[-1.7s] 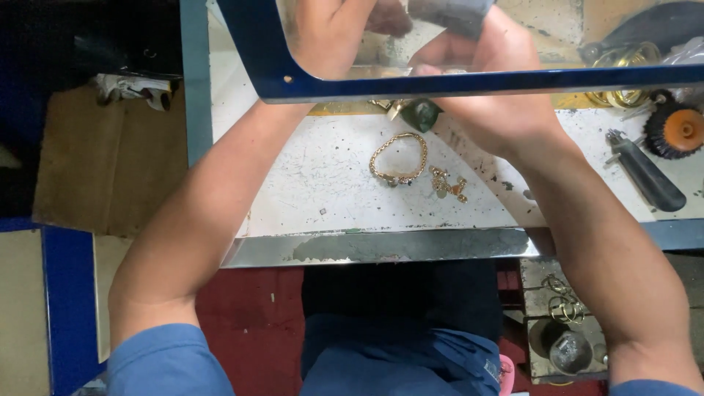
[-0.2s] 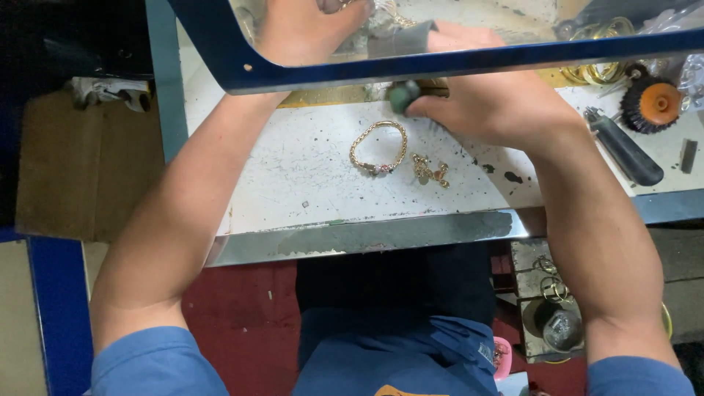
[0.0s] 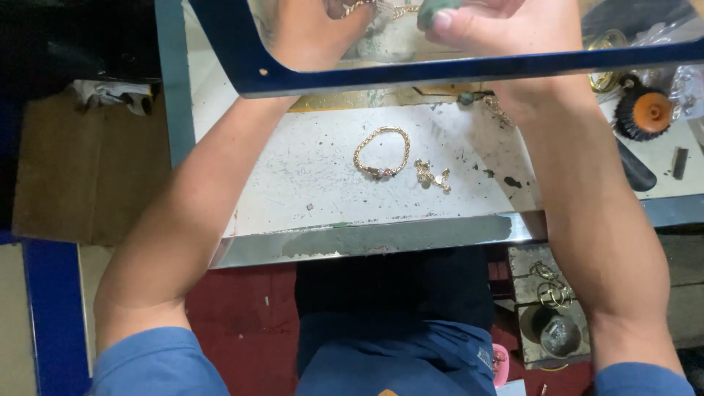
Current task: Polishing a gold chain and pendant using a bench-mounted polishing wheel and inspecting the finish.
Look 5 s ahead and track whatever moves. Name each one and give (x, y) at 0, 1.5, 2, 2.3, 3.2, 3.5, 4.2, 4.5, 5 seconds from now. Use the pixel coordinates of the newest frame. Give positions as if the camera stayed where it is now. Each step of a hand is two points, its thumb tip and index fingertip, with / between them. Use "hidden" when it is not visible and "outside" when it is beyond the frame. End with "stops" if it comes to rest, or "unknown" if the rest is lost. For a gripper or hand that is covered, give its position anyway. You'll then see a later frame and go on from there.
gold chain with pendant: (380, 10) outside outside outside outside (404, 2) outside outside outside
green polishing compound lump: (436, 15) (387, 112) (384, 105) stops
left hand: (367, 7)/(347, 4) outside (388, 3)/outside outside outside outside outside outside outside
right hand: (427, 23)/outside (392, 107)/(422, 77) (405, 6)/outside (416, 0)/outside (440, 4)/outside (435, 16)/outside (418, 2)/outside outside outside

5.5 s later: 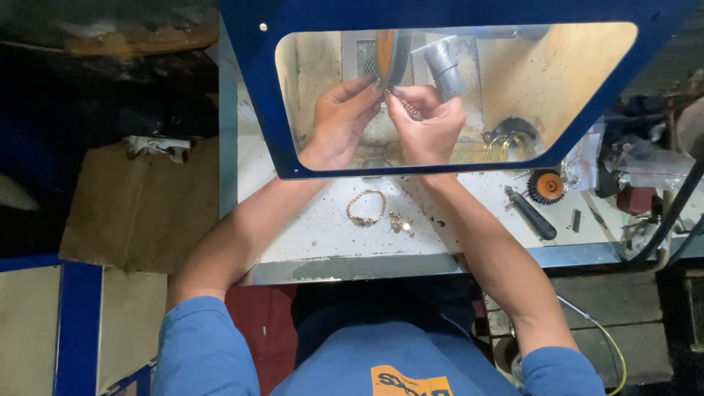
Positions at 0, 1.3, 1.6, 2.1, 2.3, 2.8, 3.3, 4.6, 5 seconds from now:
left hand: (387, 83)/(382, 76) (380, 100)/(373, 88) (387, 90)/(373, 81) (381, 91)/(367, 79) (382, 97)/(367, 78) (383, 102)/(372, 74) (385, 94)/(369, 78) (388, 105)/(384, 80) (386, 107)/(387, 95)
right hand: (385, 95)/(415, 85) (388, 102)/(405, 94) (393, 94)/(417, 81) (390, 94)/(421, 75) (390, 99)/(406, 92) (396, 105)/(402, 101) (392, 99)/(437, 64) (393, 106)/(400, 100) (401, 106)/(407, 100)

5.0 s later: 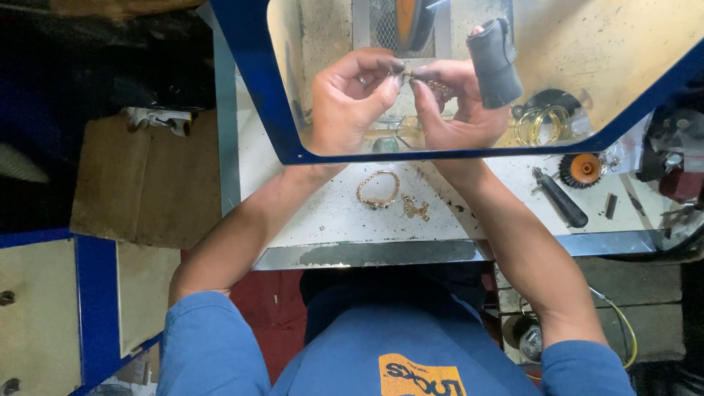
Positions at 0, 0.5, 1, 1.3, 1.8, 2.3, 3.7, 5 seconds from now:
gold chain with pendant: (416, 79) (409, 71) (403, 58) (401, 59) (401, 67) (405, 71) (400, 56) (407, 75)
left hand: (399, 80)/(400, 65) (394, 60)/(374, 56) (394, 61)/(371, 61) (393, 62)/(370, 61) (397, 75)/(393, 52) (401, 80)/(392, 54) (394, 67)/(371, 48) (399, 81)/(399, 73)
right hand: (417, 79)/(424, 72) (404, 70)/(436, 43) (408, 67)/(433, 52) (408, 66)/(444, 34) (407, 82)/(428, 64) (416, 74)/(425, 66) (403, 70)/(430, 49) (415, 81)/(429, 69)

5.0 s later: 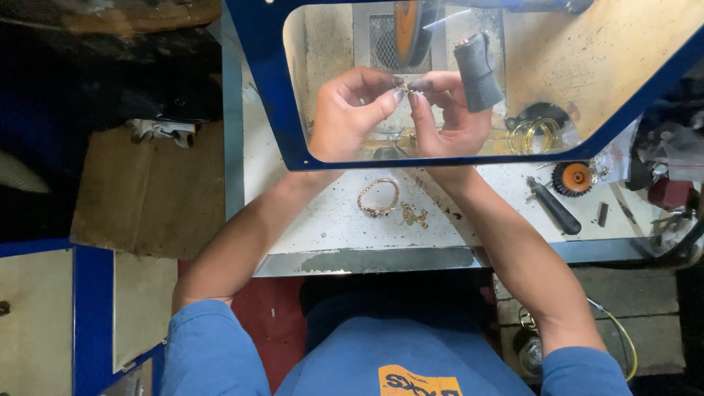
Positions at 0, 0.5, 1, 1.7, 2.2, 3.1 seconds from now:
gold chain with pendant: (406, 89) (404, 88) (401, 75) (403, 75) (402, 76) (401, 90)
left hand: (398, 94)/(398, 87) (403, 97)/(399, 85) (397, 76)/(382, 53) (398, 79)/(381, 58) (396, 77)/(379, 63) (396, 89)/(396, 74)
right hand: (414, 94)/(427, 83) (412, 87)/(457, 45) (403, 82)/(431, 60) (408, 81)/(446, 49) (404, 83)/(451, 45) (410, 95)/(417, 85)

